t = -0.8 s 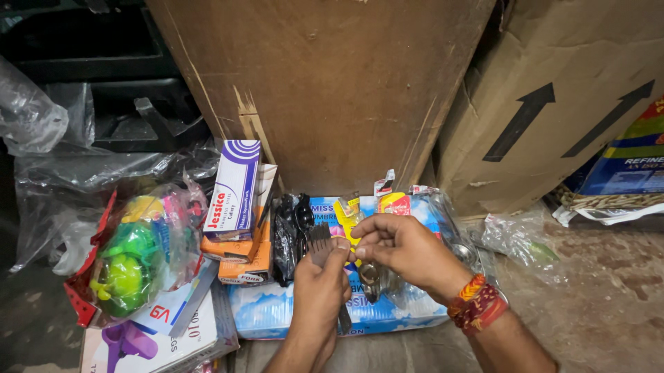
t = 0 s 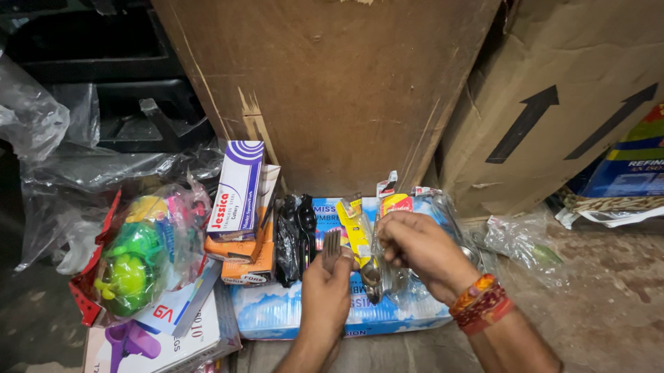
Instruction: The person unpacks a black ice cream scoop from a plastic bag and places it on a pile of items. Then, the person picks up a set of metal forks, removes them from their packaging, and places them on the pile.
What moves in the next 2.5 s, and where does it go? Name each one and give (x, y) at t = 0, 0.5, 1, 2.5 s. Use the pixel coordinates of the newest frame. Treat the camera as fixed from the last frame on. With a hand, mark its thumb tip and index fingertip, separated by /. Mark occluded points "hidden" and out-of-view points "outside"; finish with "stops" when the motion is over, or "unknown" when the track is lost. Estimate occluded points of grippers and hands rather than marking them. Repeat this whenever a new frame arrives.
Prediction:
left hand: (347, 255)/(354, 260) (341, 253)/(350, 265) (342, 251)/(350, 264) (288, 237)/(313, 236)
right hand: (385, 230)/(381, 241) (365, 251)/(361, 257) (386, 221)/(381, 231) (358, 285)/(351, 264)

